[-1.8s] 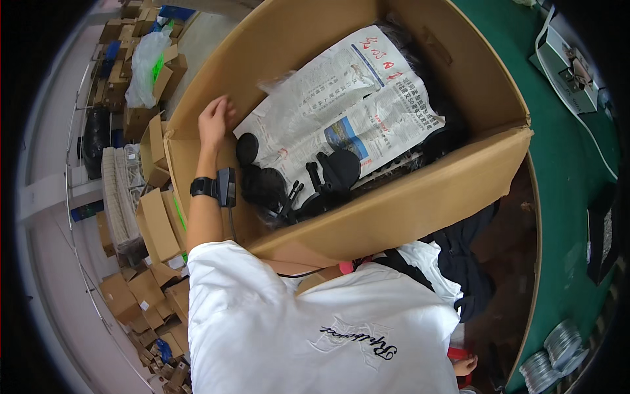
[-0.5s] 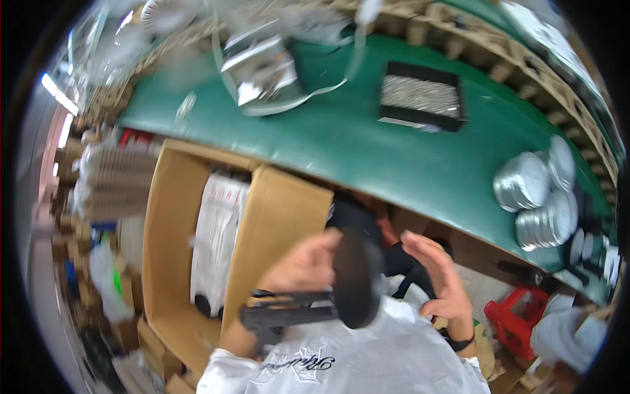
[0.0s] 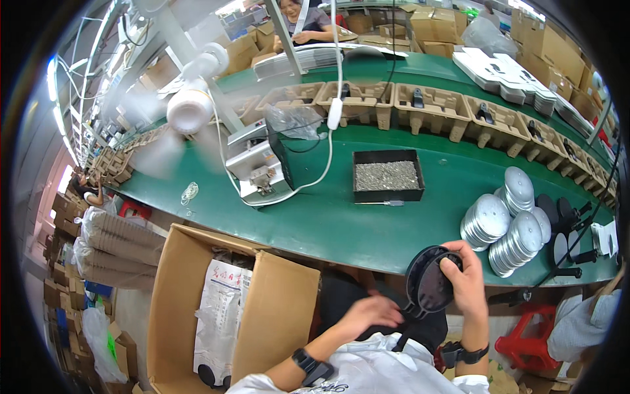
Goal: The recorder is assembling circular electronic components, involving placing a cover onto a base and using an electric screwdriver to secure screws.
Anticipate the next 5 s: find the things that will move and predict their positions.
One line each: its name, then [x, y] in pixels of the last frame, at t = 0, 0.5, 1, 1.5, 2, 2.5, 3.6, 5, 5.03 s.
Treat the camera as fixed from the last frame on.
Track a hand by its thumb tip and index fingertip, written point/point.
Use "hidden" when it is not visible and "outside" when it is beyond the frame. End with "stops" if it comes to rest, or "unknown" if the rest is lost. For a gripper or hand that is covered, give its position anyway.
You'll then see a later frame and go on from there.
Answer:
black round base with stem: [421, 281] [375, 235] [405, 235] [405, 235] [405, 235] [405, 235] [385, 261] hidden hidden
black round base with stem: [436, 279] [420, 246] [433, 245] [433, 245] hidden hidden hidden hidden hidden
silver metal cover disc: [492, 214] [492, 214] [489, 206] [442, 254] [438, 255] stops
silver metal cover disc: hidden hidden hidden [481, 210] [481, 210] [481, 210] [391, 244] stops
black electric screwdriver: [511, 296] [511, 296] [511, 296] [511, 296] [511, 296] [511, 296] [511, 296] [483, 312] [484, 312]
left hand: [380, 299]/[393, 300] [365, 239]/[355, 225] [419, 255]/[414, 226] [433, 269]/[426, 233] [432, 268]/[428, 235] [432, 268]/[430, 231] [392, 268]/[380, 236] [385, 182]/[380, 181] [388, 185]/[383, 183]
right hand: [438, 265]/[441, 250] [413, 230]/[409, 219] [477, 222]/[483, 205] [453, 243]/[457, 232] [442, 263]/[449, 247] [454, 256]/[463, 233] [393, 258]/[398, 235] [465, 321]/[473, 306] [465, 322]/[472, 307]

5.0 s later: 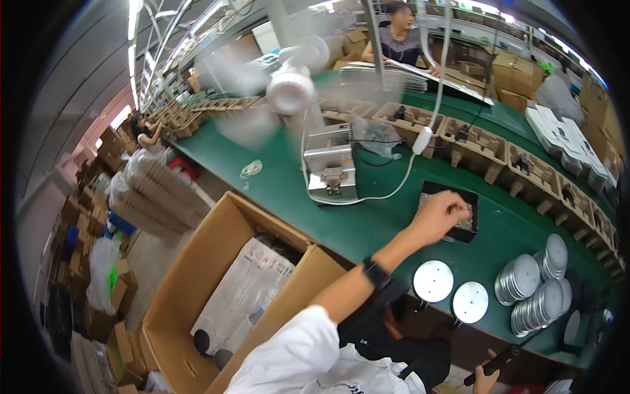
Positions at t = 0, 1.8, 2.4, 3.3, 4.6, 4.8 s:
silver metal cover disc: [433, 281] [433, 281] [433, 281] [433, 281] [488, 285] [489, 290]
black electric screwdriver: [494, 363] [531, 256] [539, 283] [509, 308] [536, 332] [533, 337]
left hand: [465, 216]/[461, 213] [471, 216]/[467, 204] [468, 205]/[467, 202] [443, 332]/[442, 325] [491, 307]/[504, 264] [499, 310]/[514, 272]
right hand: [477, 367]/[488, 355] [519, 252]/[525, 245] [534, 273]/[536, 264] [490, 325]/[499, 300] [532, 320]/[536, 322] [524, 332]/[535, 336]

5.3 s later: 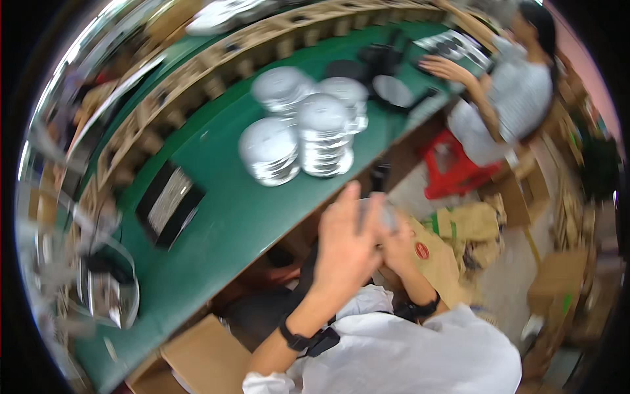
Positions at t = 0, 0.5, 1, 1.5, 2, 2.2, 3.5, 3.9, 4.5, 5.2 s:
black round base with stem: hidden hidden outside outside outside outside hidden hidden hidden [194, 329]
black round base with stem: outside outside outside outside outside outside hidden hidden outside [158, 337]
left hand: [379, 253]/[373, 201] outside outside outside outside outside outside outside unknown
right hand: [368, 236]/[372, 216] [438, 172]/[440, 160] [386, 217]/[383, 204] [384, 217]/[381, 205] [403, 239]/[403, 227] [408, 251]/[409, 239] [287, 321]/[280, 305] outside outside [194, 320]/[163, 305]

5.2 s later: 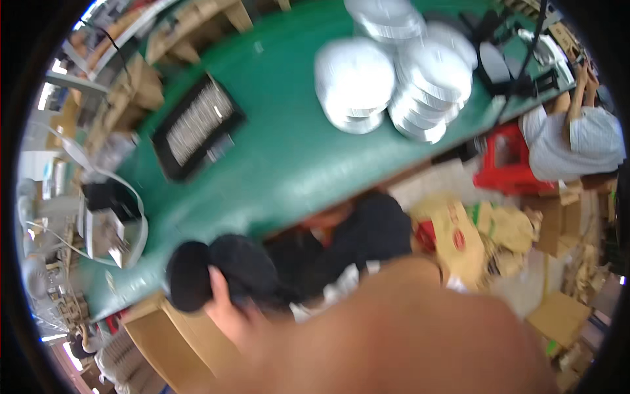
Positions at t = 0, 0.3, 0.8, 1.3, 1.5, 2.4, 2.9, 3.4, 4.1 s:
black round base with stem: hidden [356, 199] [325, 173] stops
black round base with stem: [242, 264] [405, 191] [395, 145] stops
black round base with stem: [189, 276] [356, 199] [325, 173] stops
silver metal cover disc: hidden hidden hidden hidden hidden hidden [593, 121] [290, 241] [286, 207]
silver metal cover disc: hidden hidden hidden hidden hidden hidden hidden [545, 54] [384, 158]
left hand: [230, 261]/[215, 244] [370, 261]/[345, 233] [388, 238]/[304, 224] [429, 204]/[397, 154] [444, 199]/[414, 140] [427, 189]/[393, 137] [421, 266]/[349, 211] [297, 264]/[258, 233] [327, 227]/[245, 219]
right hand: [311, 361]/[237, 362] [429, 231]/[430, 178] [427, 184]/[445, 128] unknown

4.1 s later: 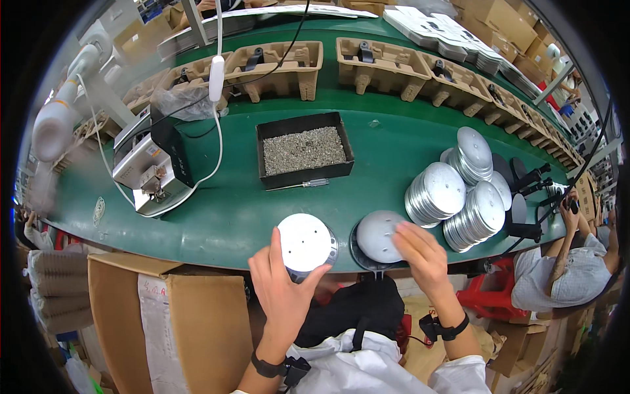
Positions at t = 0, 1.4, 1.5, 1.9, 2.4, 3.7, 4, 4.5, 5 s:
silver metal cover disc: [383, 236] [380, 254] [381, 252] [377, 250] stops
black electric screwdriver: [471, 267] [471, 267] [471, 267] [471, 267] [471, 267] [458, 272] [454, 294] [456, 314] [482, 318]
left hand: [321, 270]/[276, 232] [372, 282]/[356, 237] [371, 282]/[357, 242] [366, 285]/[355, 248] [311, 294]/[277, 247] [308, 176]/[305, 158] [308, 144]/[306, 142] [327, 260]/[326, 247] [352, 347]/[350, 341]
right hand: [406, 254]/[403, 237] [380, 273]/[381, 243] [381, 270]/[380, 241] [394, 272]/[392, 247] [320, 285]/[324, 252] [448, 286]/[466, 270] [438, 303]/[458, 290] [442, 344]/[438, 327] outside/[508, 358]

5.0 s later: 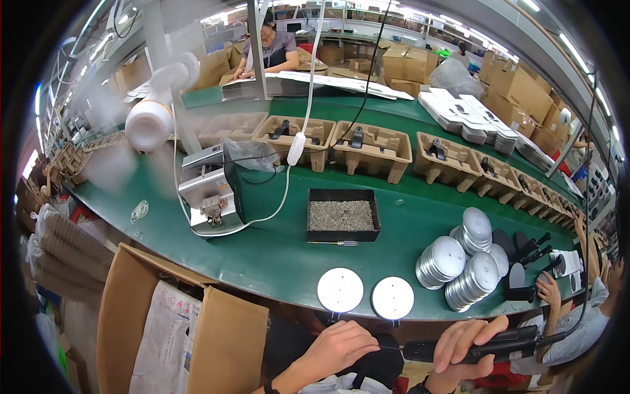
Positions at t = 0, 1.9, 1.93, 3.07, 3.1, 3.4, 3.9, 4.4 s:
black electric screwdriver: [472, 347] [456, 285] [471, 291] [461, 337] [457, 336] [415, 320] [352, 252] [388, 274]
left hand: [375, 349]/[374, 344] [334, 221]/[333, 211] [330, 228]/[328, 217] [372, 341]/[369, 336] [370, 341]/[368, 336] [357, 343]/[355, 334] [331, 321]/[315, 272] [338, 311]/[327, 270]
right hand: [488, 354]/[480, 333] [471, 271]/[466, 261] [489, 274]/[480, 263] [511, 354]/[508, 326] [507, 354]/[504, 326] [459, 336]/[452, 309] [334, 244]/[331, 235] [383, 267]/[386, 254]

